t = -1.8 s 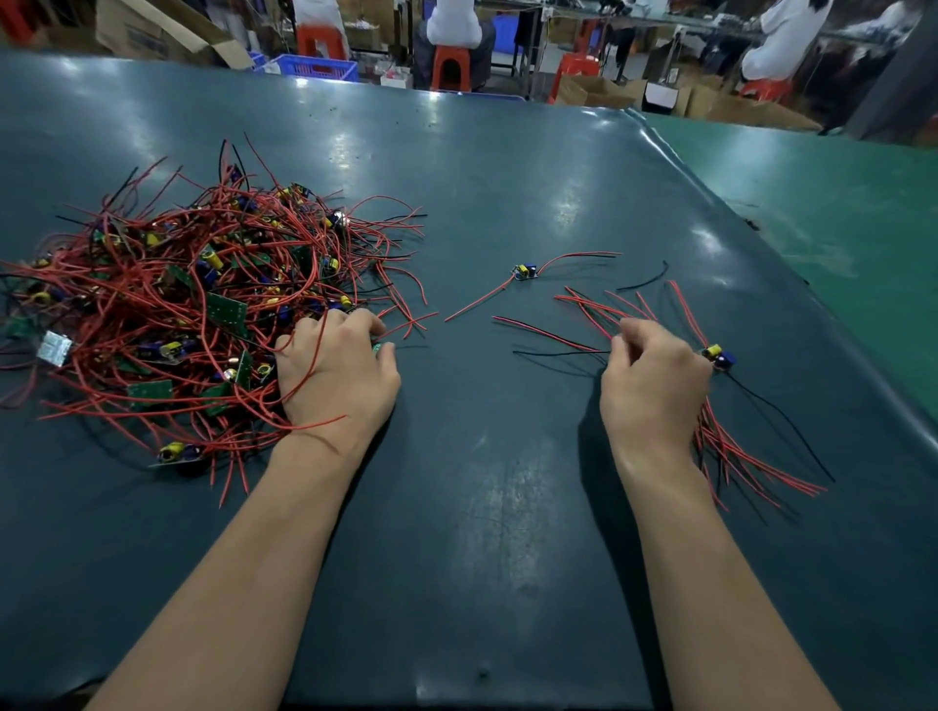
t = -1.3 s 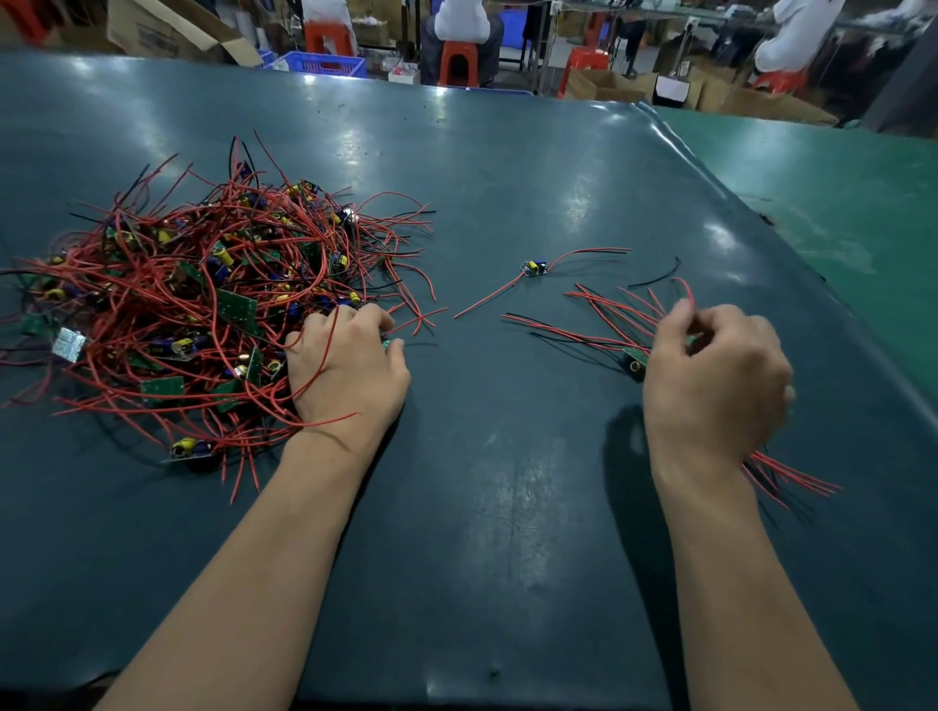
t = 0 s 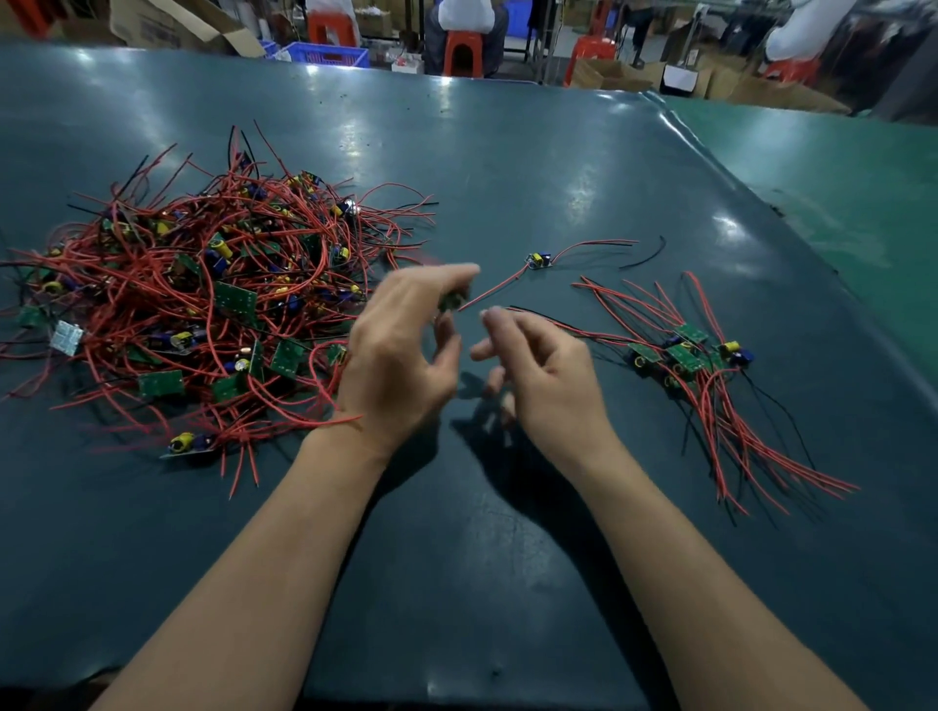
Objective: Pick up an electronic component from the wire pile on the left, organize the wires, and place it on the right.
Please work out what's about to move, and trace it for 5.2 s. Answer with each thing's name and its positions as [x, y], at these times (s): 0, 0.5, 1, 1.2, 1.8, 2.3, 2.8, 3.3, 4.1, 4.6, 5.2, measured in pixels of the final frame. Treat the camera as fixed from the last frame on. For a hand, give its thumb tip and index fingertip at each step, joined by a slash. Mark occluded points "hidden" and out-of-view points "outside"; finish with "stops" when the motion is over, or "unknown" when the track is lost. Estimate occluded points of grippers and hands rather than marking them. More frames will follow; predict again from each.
small green circuit board with red and black wires: [451, 301] [518, 322] [486, 317] [487, 312] [507, 313] [504, 322] [503, 312] [513, 318] [500, 303] [444, 302] [497, 387]
left hand: [444, 312]/[465, 268] [412, 294]/[414, 278] [484, 323]/[485, 312] [477, 316]/[477, 302] [468, 296]/[479, 312] [496, 314]/[494, 303] [499, 335]/[498, 303] [514, 336]/[519, 311] [500, 313]/[498, 298] [433, 267]/[436, 291] [519, 327]/[525, 405]
right hand: [487, 311]/[473, 331] [525, 308]/[522, 300] [514, 318]/[509, 311] [528, 306]/[518, 304] [538, 304]/[535, 313] [524, 317]/[514, 311] [538, 313]/[524, 306] [520, 312]/[514, 310] [686, 283]/[663, 294] [631, 279]/[605, 296] [513, 338]/[483, 348]

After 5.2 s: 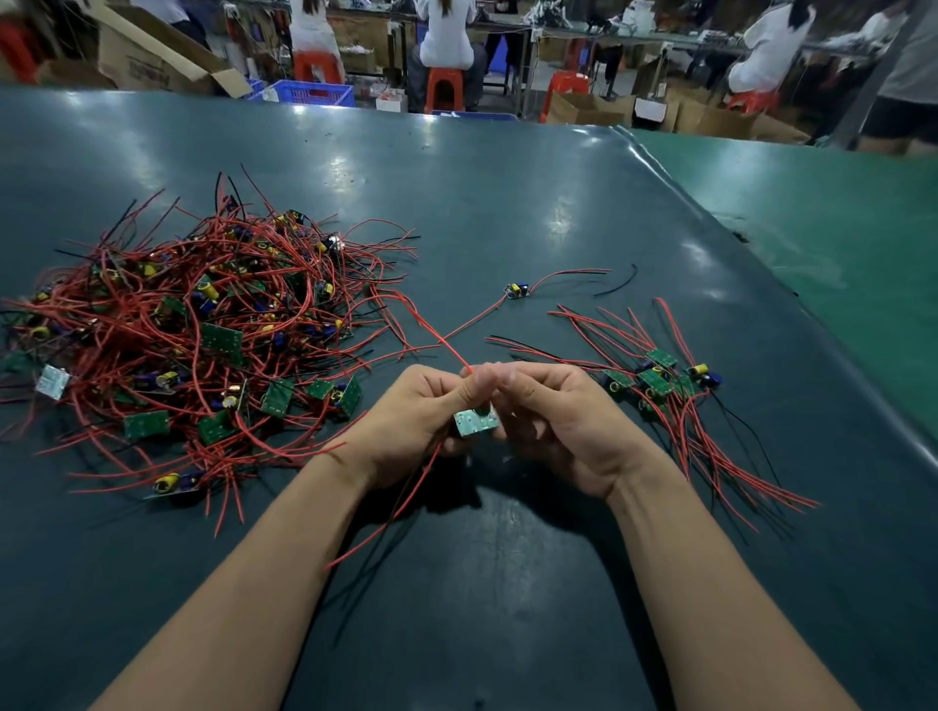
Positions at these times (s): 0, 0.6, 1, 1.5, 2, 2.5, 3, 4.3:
small green circuit board with red and black wires: [476, 421] [481, 450] [475, 411] [461, 412] [499, 370] [673, 341] [660, 362] [660, 362]
left hand: [494, 365]/[504, 437] [527, 387]/[511, 453] [495, 375]/[509, 399] [488, 390]/[494, 416] [480, 351]/[518, 350] [416, 332]/[436, 319] [380, 376]/[371, 351] [506, 382]/[467, 429]
right hand: [491, 373]/[464, 382] [490, 375]/[484, 379] [489, 368]/[484, 373] [596, 321]/[589, 323] [481, 370]/[485, 396] [660, 316]/[630, 344] [611, 338]/[584, 347] [517, 339]/[518, 337]

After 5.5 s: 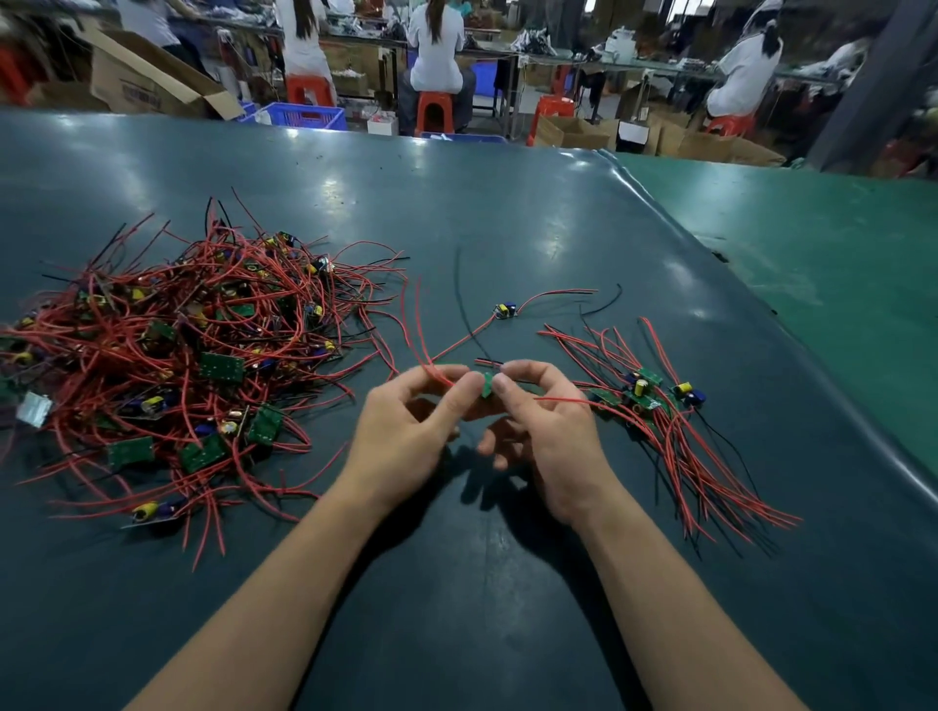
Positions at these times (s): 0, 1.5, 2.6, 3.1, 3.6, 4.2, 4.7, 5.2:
small green circuit board with red and black wires: [485, 383] [457, 365] [453, 375] [455, 373] [441, 368] [459, 367] [475, 377] [478, 386]
left hand: [470, 372]/[472, 384] [447, 382]/[446, 366] [451, 382]/[444, 376] [454, 381]/[445, 376] [443, 376]/[435, 369] [458, 369]/[450, 345] [476, 374]/[477, 360] [485, 386]/[479, 374]
right hand: [491, 380]/[500, 373] [474, 375]/[476, 366] [584, 332]/[568, 340] [490, 358]/[483, 369] [594, 329]/[575, 343] [444, 385]/[458, 336] [493, 352]/[489, 362] [607, 333]/[604, 347]

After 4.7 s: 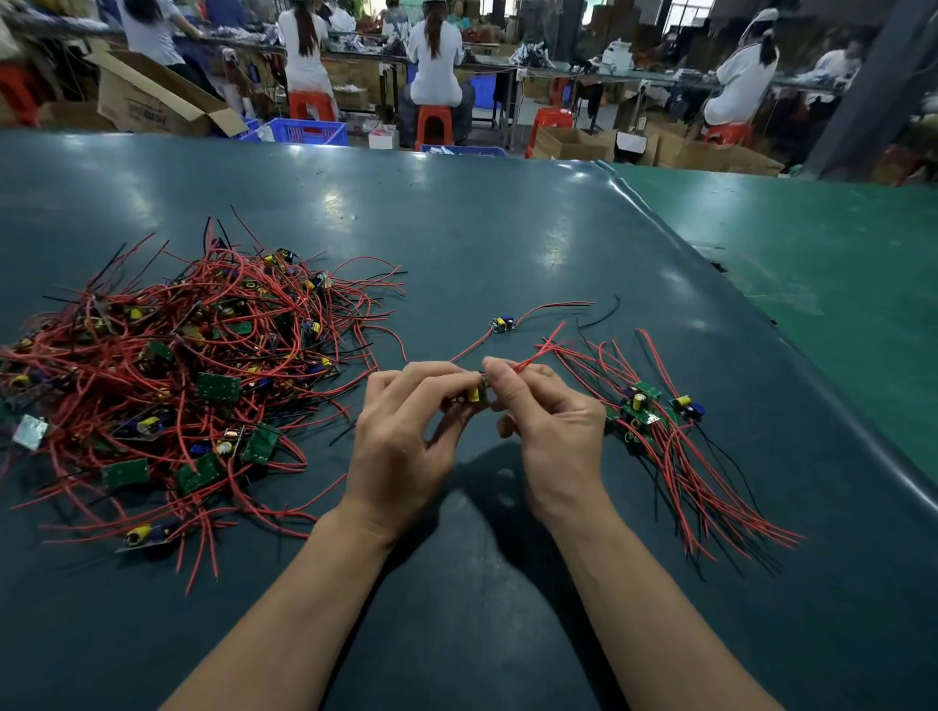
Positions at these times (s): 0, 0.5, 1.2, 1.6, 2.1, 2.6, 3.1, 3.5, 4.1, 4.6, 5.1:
small green circuit board with red and black wires: [471, 394] [475, 404] [471, 412] [467, 403] [480, 415] [441, 374] [555, 359] [642, 398] [641, 394] [637, 396] [593, 386]
small green circuit board with red and black wires: [217, 387] [217, 387] [217, 387] [217, 387] [217, 387] [217, 387] [217, 387] [217, 387] [222, 390] [291, 367] [289, 376]
left hand: [472, 392]/[472, 377] [481, 403]/[475, 391] [483, 412]/[474, 399] [478, 407]/[471, 390] [492, 418]/[483, 403] [451, 375]/[442, 353] [437, 381]/[434, 335] [366, 387]/[324, 348] [306, 396]/[306, 373] [366, 361]/[373, 349] [375, 375]/[381, 360]
right hand: [489, 369]/[485, 380] [603, 348]/[600, 362] [608, 350]/[608, 359] [491, 380]/[480, 375] [599, 354]/[599, 344] [517, 362]/[513, 366] [532, 360]/[528, 347] [615, 390]/[592, 390] [620, 371]/[593, 385] [584, 379]/[579, 365] [566, 391]/[577, 354]

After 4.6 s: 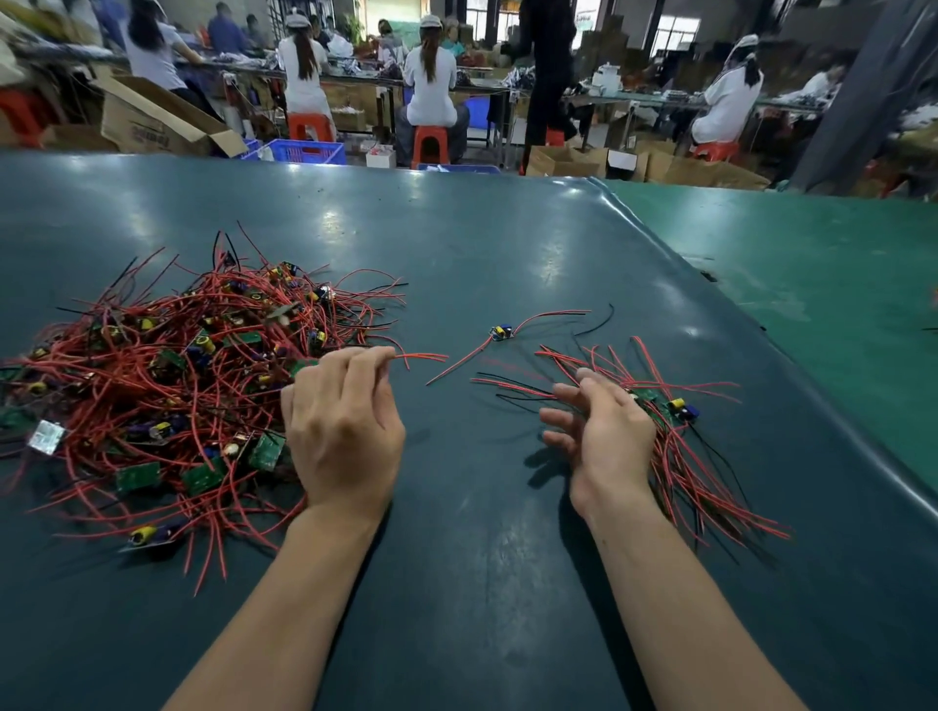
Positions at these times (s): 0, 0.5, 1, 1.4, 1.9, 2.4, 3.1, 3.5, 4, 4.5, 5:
small green circuit board with red and black wires: [633, 397] [591, 389] [601, 394] [606, 368] [635, 306] [636, 341] [639, 392] stops
small green circuit board with red and black wires: [303, 369] [300, 379] [305, 381] [303, 379] [300, 374] hidden hidden [395, 394] [427, 361] [428, 354] [469, 387]
small green circuit board with red and black wires: hidden hidden hidden hidden hidden [378, 347] [381, 369] stops
left hand: [373, 366]/[379, 355] [381, 380]/[387, 366] [386, 382]/[390, 368] [387, 383]/[392, 367] [386, 379]/[391, 362] [438, 380]/[444, 362] [476, 401]/[466, 406] [457, 395]/[448, 453] [421, 367]/[423, 361] [430, 373]/[423, 347] [472, 394]/[469, 376]
right hand: [582, 382]/[577, 369] [566, 395]/[575, 359] [567, 371]/[556, 393] [579, 377]/[576, 368] [639, 337]/[614, 314] [591, 374]/[593, 347] [480, 387]/[471, 376] [487, 385]/[476, 372] [541, 367]/[532, 342] [503, 367]/[484, 379] [501, 373]/[483, 385]

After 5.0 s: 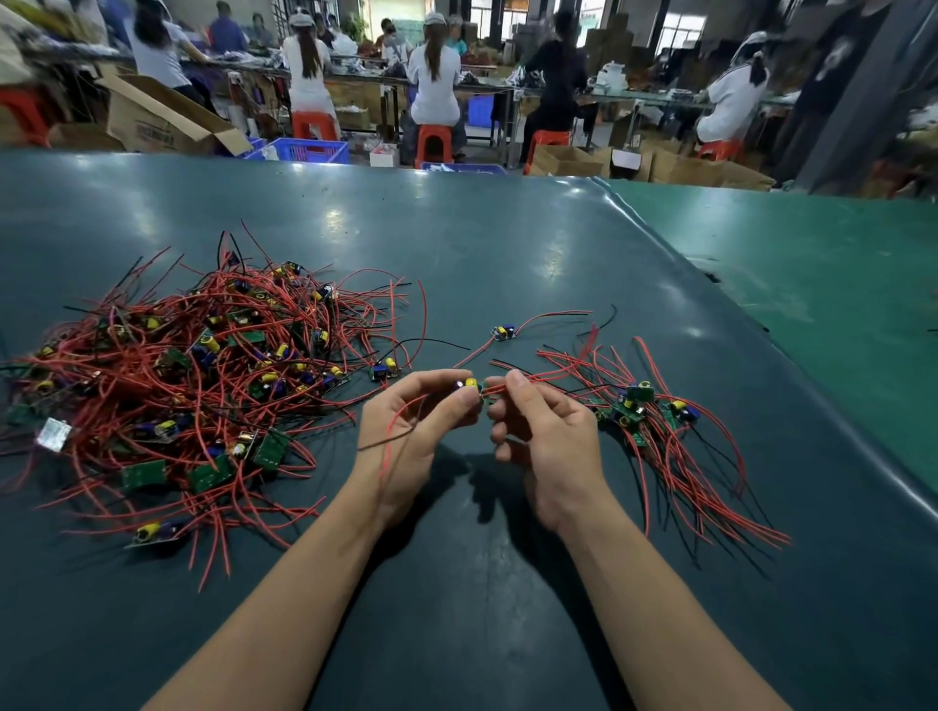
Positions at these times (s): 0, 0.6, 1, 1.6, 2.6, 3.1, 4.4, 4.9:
small green circuit board with red and black wires: [471, 388] [470, 383] [472, 385] [467, 387] [448, 372] [462, 390] [480, 446] [469, 451]
left hand: [473, 395]/[470, 377] [468, 391]/[468, 374] [471, 394]/[471, 377] [466, 391]/[466, 376] [448, 378]/[446, 365] [460, 373]/[443, 391] [484, 413]/[496, 433] [492, 421]/[502, 451]
right hand: [503, 374]/[485, 386] [565, 361]/[539, 369] [580, 361]/[556, 372] [598, 360]/[574, 368] [611, 364]/[595, 365] [476, 405]/[471, 390] [487, 398]/[470, 410] [491, 387]/[468, 409]

